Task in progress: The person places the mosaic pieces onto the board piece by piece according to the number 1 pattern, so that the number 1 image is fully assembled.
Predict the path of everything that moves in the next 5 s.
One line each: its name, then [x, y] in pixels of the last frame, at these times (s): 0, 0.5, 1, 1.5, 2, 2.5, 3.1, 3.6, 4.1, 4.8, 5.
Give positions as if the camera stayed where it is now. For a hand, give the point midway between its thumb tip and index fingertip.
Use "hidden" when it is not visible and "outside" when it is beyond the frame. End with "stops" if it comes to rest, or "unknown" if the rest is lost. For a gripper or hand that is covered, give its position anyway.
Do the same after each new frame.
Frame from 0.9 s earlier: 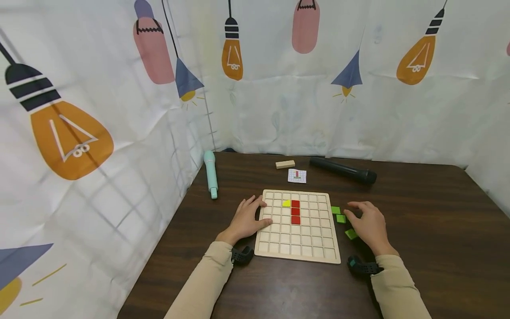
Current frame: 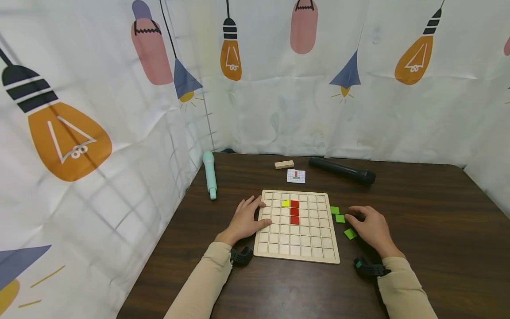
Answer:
green square mosaic tile: [340, 219] [340, 218] [340, 218] [339, 216] [339, 211] [329, 216] [309, 221] [295, 225] [285, 228] stops
right hand: [343, 214] [335, 219] [335, 221] [335, 220] [334, 214] [324, 218] [302, 225] [288, 230] [277, 231] stops

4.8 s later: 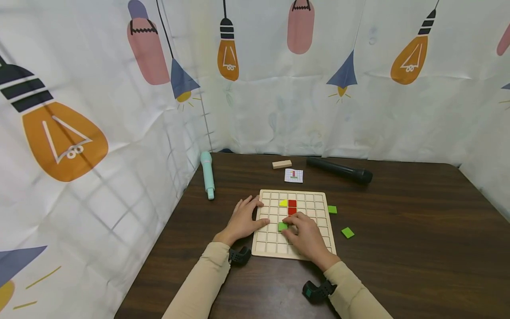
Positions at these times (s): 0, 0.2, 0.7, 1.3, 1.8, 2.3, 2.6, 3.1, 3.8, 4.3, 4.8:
right hand: [275, 230] [274, 230] [275, 229] [298, 216] [318, 208] [329, 206] [331, 206] [328, 209] [328, 211] [331, 212] [327, 209]

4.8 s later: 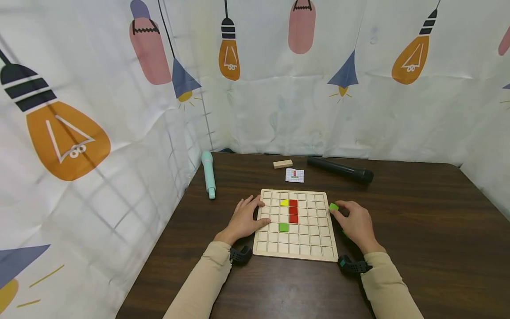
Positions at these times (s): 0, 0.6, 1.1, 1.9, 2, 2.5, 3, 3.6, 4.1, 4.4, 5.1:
green square mosaic tile: [334, 207] [323, 212] [308, 221] [297, 227] stops
right hand: [328, 208] [316, 215] [301, 223] [288, 231] [287, 231] [286, 231] [286, 231] [295, 225] [316, 216] [329, 215] [341, 218]

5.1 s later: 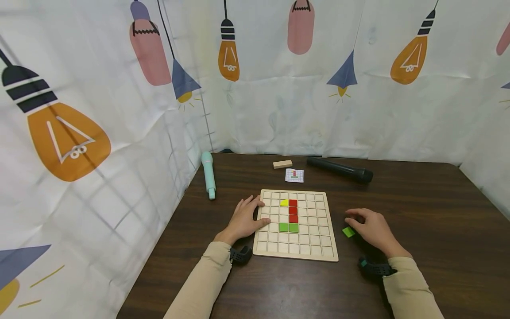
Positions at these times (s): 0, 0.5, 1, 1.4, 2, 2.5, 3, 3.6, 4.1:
green square mosaic tile: [349, 232] [348, 232] [348, 230] [347, 227] [345, 223] [336, 220] [322, 222] [309, 227] hidden
right hand: [341, 218] [341, 228] [340, 231] [341, 229] [337, 225] [328, 224] [314, 226] [301, 230] unknown

